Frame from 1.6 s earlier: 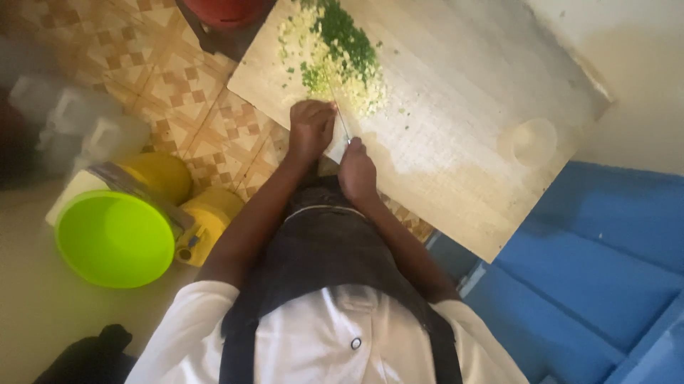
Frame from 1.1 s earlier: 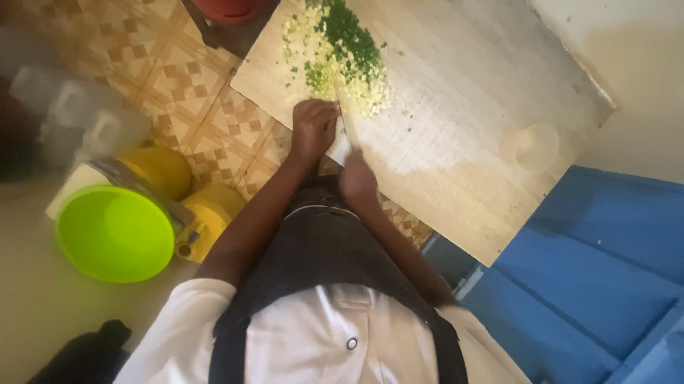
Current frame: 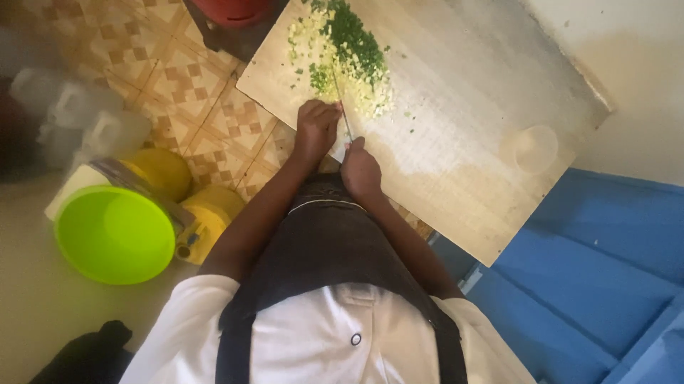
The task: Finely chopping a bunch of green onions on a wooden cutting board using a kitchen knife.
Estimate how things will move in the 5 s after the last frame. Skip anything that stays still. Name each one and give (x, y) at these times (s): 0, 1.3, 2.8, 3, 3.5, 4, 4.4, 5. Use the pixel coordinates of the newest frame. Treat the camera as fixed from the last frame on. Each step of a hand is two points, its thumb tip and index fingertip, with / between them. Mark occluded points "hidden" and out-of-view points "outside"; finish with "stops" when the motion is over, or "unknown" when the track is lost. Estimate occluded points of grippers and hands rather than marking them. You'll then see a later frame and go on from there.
kitchen knife: (345, 117) (342, 115) (374, 177) (374, 162) (349, 122) (343, 122) (339, 114) (352, 145)
right hand: (347, 147)/(354, 151) (346, 147)/(352, 149) (384, 201)/(395, 204) (395, 184)/(402, 182) (357, 153)/(363, 156) (345, 145)/(351, 150) (343, 134)/(347, 143) (354, 171)/(359, 163)

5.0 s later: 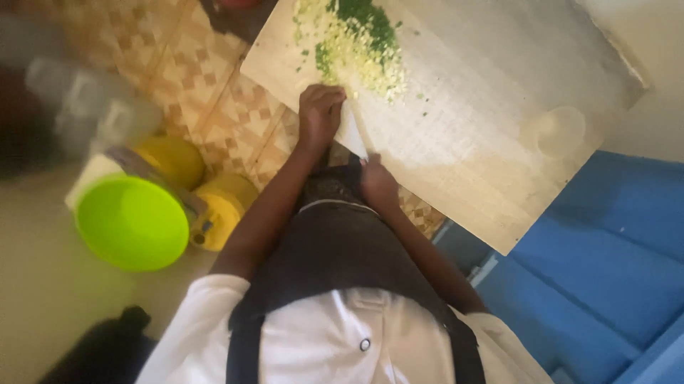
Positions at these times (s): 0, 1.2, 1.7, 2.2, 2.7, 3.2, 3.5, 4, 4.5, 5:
kitchen knife: (360, 131) (370, 124) (344, 100) (343, 100) (351, 97) (335, 91) (350, 134) (352, 113) (359, 96) (334, 94)
left hand: (343, 95)/(345, 99) (341, 96)/(344, 98) (339, 97)/(340, 103) (339, 97)/(340, 103) (337, 100)/(339, 104) (334, 98)/(335, 103) (332, 98)/(335, 104) (330, 99)/(336, 101) (336, 101)/(335, 105) (329, 100)/(331, 105)
right hand: (362, 159)/(368, 150) (375, 152)/(382, 159) (352, 134)/(358, 133) (352, 138)/(359, 129) (356, 125)/(369, 122) (341, 120)/(350, 124) (356, 161)/(366, 149) (360, 144)/(373, 132) (361, 128)/(371, 131) (339, 124)/(347, 128)

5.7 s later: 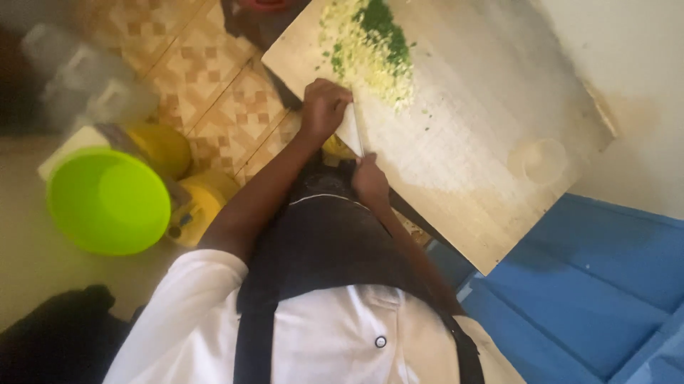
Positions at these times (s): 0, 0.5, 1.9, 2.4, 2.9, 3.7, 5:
kitchen knife: (358, 130) (372, 112) (369, 90) (362, 88) (360, 112) (361, 102) (371, 102)
right hand: (359, 159)/(372, 151) (370, 142)/(376, 149) (370, 120)/(377, 124) (356, 117)/(362, 125) (360, 142)/(367, 144) (358, 131)/(364, 140) (372, 133)/(384, 134)

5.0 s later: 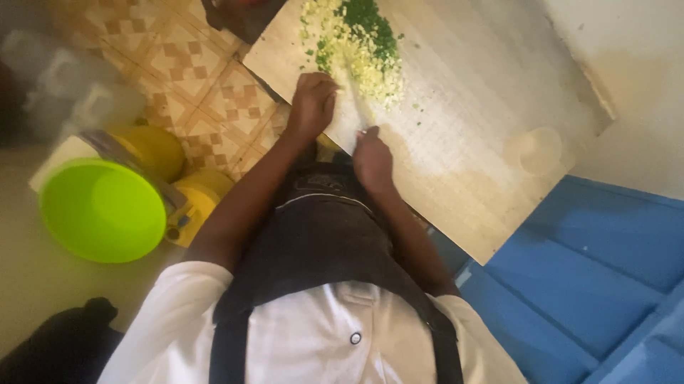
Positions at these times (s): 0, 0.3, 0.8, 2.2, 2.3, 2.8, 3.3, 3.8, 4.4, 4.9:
kitchen knife: (358, 103) (345, 106) (358, 115) (351, 124) (348, 99) (349, 96) (359, 89) (346, 101) (359, 92) (341, 96)
right hand: (361, 135)/(374, 135) (349, 134)/(356, 139) (358, 149)/(373, 144) (355, 153)/(363, 156) (353, 137)/(361, 132) (356, 134)/(366, 130) (362, 124)/(374, 124) (348, 129)/(359, 128) (361, 118)/(376, 114) (342, 123)/(354, 124)

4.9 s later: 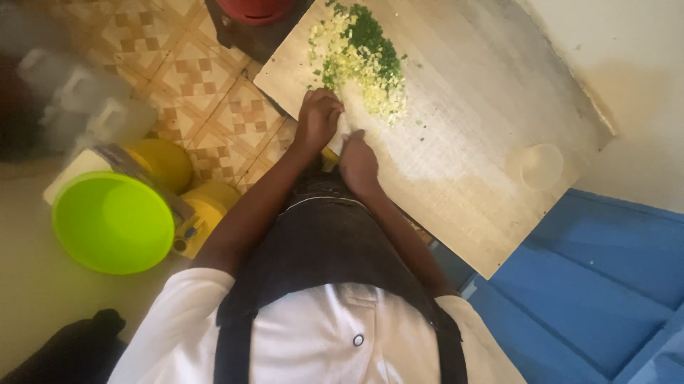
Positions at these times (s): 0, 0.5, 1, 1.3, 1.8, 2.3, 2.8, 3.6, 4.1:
kitchen knife: (346, 113) (360, 103) (346, 113) (350, 127) (347, 112) (346, 113) (345, 112) (351, 108) (342, 114)
right hand: (347, 139)/(358, 140) (361, 129)/(372, 131) (349, 141)/(359, 145) (351, 156)/(357, 154) (348, 140)/(362, 142) (348, 147)/(357, 143) (351, 142)/(362, 142) (350, 133)/(364, 132) (344, 141)/(351, 143)

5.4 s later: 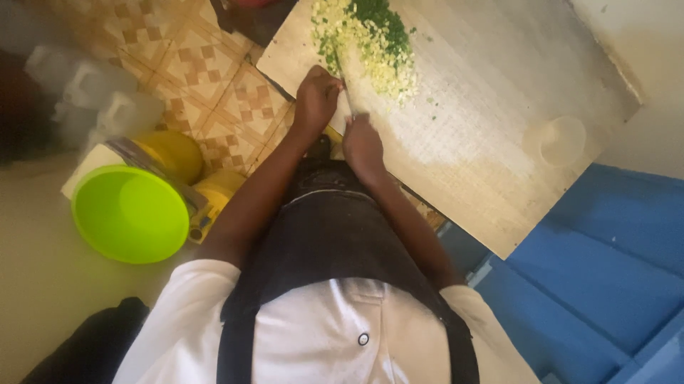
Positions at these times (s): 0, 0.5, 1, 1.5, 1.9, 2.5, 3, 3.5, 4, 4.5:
kitchen knife: (346, 92) (352, 94) (353, 109) (352, 102) (348, 97) (356, 117) (404, 120) (402, 124) (406, 136) (405, 131)
left hand: (337, 83)/(341, 89) (330, 89)/(337, 93) (335, 87)/(343, 92) (338, 87)/(340, 95) (333, 85)/(342, 91) (339, 82)/(343, 90) (355, 86)/(361, 85) (385, 113)/(384, 112) (385, 110)/(382, 113) (366, 112)/(371, 113)
right hand: (348, 119)/(353, 126) (357, 118)/(363, 125) (357, 137)/(369, 131) (358, 130)/(362, 138) (353, 124)/(358, 131) (363, 141)/(368, 144) (407, 147)/(414, 155) (411, 153)/(417, 159) (410, 165)/(416, 166) (412, 153)/(416, 156)

